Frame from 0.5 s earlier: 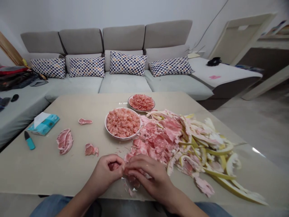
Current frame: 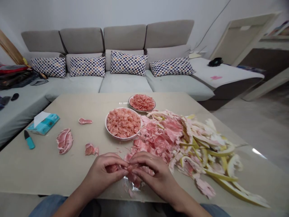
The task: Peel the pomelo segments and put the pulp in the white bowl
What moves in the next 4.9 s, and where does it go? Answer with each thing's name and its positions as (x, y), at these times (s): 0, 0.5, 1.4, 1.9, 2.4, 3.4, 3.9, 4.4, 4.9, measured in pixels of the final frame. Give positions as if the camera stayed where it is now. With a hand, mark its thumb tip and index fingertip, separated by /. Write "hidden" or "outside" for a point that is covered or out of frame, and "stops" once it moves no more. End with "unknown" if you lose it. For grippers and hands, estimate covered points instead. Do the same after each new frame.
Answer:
partly peeled pink pomelo segment: (117, 168) (117, 167) (115, 166) (111, 160) (108, 149) (116, 169) (116, 168) stops
left hand: (128, 170)/(131, 167) (124, 164)/(126, 167) (126, 166)/(126, 169) (121, 157)/(121, 162) (112, 145)/(114, 150) (126, 170)/(125, 173) (127, 170)/(124, 173) (127, 168)/(124, 172) (126, 165)/(125, 169)
right hand: (132, 170)/(130, 164) (131, 167)/(128, 157) (132, 159)/(127, 167) (139, 145)/(133, 148) (119, 116)/(116, 114) (126, 168)/(126, 173) (130, 162)/(129, 172) (130, 161)/(131, 171) (130, 159)/(126, 159)

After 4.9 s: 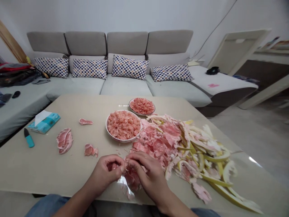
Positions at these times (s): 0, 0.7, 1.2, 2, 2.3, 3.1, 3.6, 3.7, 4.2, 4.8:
partly peeled pink pomelo segment: (116, 167) (114, 163) (115, 166) (112, 169) (110, 167) (109, 158) (106, 157) (107, 158) (111, 163) (116, 167)
left hand: (126, 166)/(124, 170) (126, 162)/(126, 166) (124, 166)/(126, 169) (124, 160)/(125, 168) (123, 158)/(124, 164) (122, 157)/(122, 162) (119, 155)/(121, 157) (119, 156)/(121, 158) (123, 157)/(123, 162) (119, 150)/(126, 160)
right hand: (130, 160)/(126, 160) (129, 159)/(125, 160) (125, 166)/(127, 174) (138, 156)/(134, 155) (125, 114)/(124, 116) (113, 118)/(111, 119) (121, 121)/(117, 122) (121, 138)/(117, 138) (130, 145)/(131, 150) (128, 156)/(125, 158)

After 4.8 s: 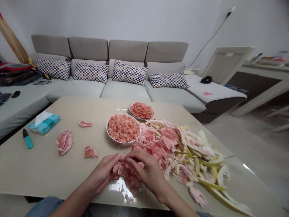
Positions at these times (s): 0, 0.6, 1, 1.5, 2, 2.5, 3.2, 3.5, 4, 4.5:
partly peeled pink pomelo segment: (117, 168) (121, 167) (124, 170) (129, 169) (124, 170) (121, 167) (120, 163) (113, 154) (127, 164) (127, 167)
left hand: (120, 152)/(127, 162) (120, 154)/(127, 157) (130, 166)/(128, 163) (130, 165)/(135, 160) (127, 164)/(132, 161) (123, 158)/(125, 154) (126, 161)/(126, 158) (117, 152)/(117, 147) (128, 165)/(125, 155) (132, 171)/(130, 157)
right hand: (129, 158)/(126, 160) (131, 170)/(130, 158) (130, 168)/(124, 164) (136, 160)/(133, 166) (143, 153)/(140, 154) (135, 125)/(127, 121) (138, 149)/(136, 153) (130, 143)/(127, 140) (127, 168)/(126, 171) (135, 170)/(137, 178)

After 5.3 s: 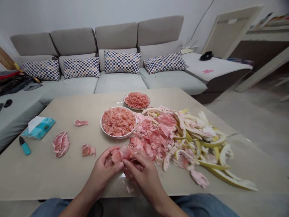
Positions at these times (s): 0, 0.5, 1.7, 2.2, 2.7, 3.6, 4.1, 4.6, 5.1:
partly peeled pink pomelo segment: (120, 156) (120, 160) (121, 163) (122, 162) (120, 158) (123, 162) (120, 161) (108, 150) (116, 155)
thin pink pomelo membrane: hidden hidden hidden hidden hidden (130, 166) (128, 165) (126, 165) (130, 159)
left hand: (123, 161)/(120, 148) (123, 163)/(123, 149) (128, 171)/(125, 154) (121, 157)/(124, 149) (122, 160)/(122, 155) (122, 162)/(124, 157) (118, 156)/(121, 153) (107, 145)/(108, 142) (119, 156)/(119, 150)
right hand: (124, 160)/(125, 164) (128, 157)/(127, 163) (128, 159)/(129, 166) (128, 159)/(129, 165) (125, 163)/(126, 155) (128, 163)/(131, 175) (128, 161)/(129, 172) (130, 163)/(131, 175) (135, 158)/(132, 152)

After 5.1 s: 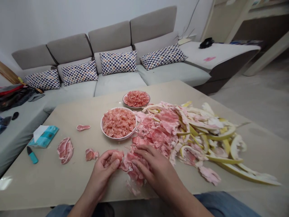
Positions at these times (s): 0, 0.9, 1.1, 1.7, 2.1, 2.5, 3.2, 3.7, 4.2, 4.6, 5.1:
partly peeled pink pomelo segment: (116, 158) (120, 168) (120, 166) (115, 168) (115, 167) (114, 168) (113, 166) (111, 167) (112, 165) (113, 164) (111, 167)
left hand: (119, 159)/(119, 152) (127, 172)/(125, 166) (125, 171)/(123, 166) (125, 168)/(123, 165) (126, 168)/(124, 165) (125, 168)/(123, 167) (122, 162)/(124, 164) (122, 161)/(122, 161) (121, 161)/(121, 159) (118, 159)/(120, 158) (121, 164)/(122, 162)
right hand: (136, 160)/(132, 154) (127, 164)/(126, 166) (130, 160)/(127, 162) (132, 152)/(130, 161) (126, 159)/(124, 164) (123, 164)/(121, 167) (125, 164)/(124, 162) (123, 164)/(124, 162) (124, 165)/(123, 160) (129, 161)/(124, 156) (127, 162)/(123, 158)

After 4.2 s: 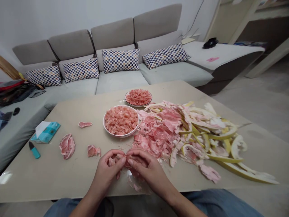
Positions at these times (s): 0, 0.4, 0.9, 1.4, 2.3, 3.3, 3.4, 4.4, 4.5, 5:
partly peeled pink pomelo segment: (116, 161) (117, 159) (115, 163) (114, 166) (112, 164) (119, 163) (119, 163) (121, 163) (120, 161) (119, 165)
small chunk of pomelo pulp: hidden (129, 158) (129, 159) (127, 162) (128, 172) (130, 100) (129, 100) (120, 102) (119, 103) hidden
left hand: (125, 157)/(124, 155) (122, 156)/(123, 155) (125, 160)/(125, 158) (122, 161)/(125, 162) (124, 160)/(124, 163) (131, 161)/(129, 165) (131, 160)/(129, 163) (123, 153)/(124, 150) (121, 153)/(122, 149) (121, 158)/(124, 149)
right hand: (129, 160)/(127, 156) (133, 157)/(128, 152) (131, 158)/(127, 154) (128, 161)/(126, 159) (126, 166)/(123, 165) (124, 100)/(125, 98) (123, 101)/(124, 99) (115, 104)/(115, 102) (115, 105)/(115, 103) (128, 166)/(124, 158)

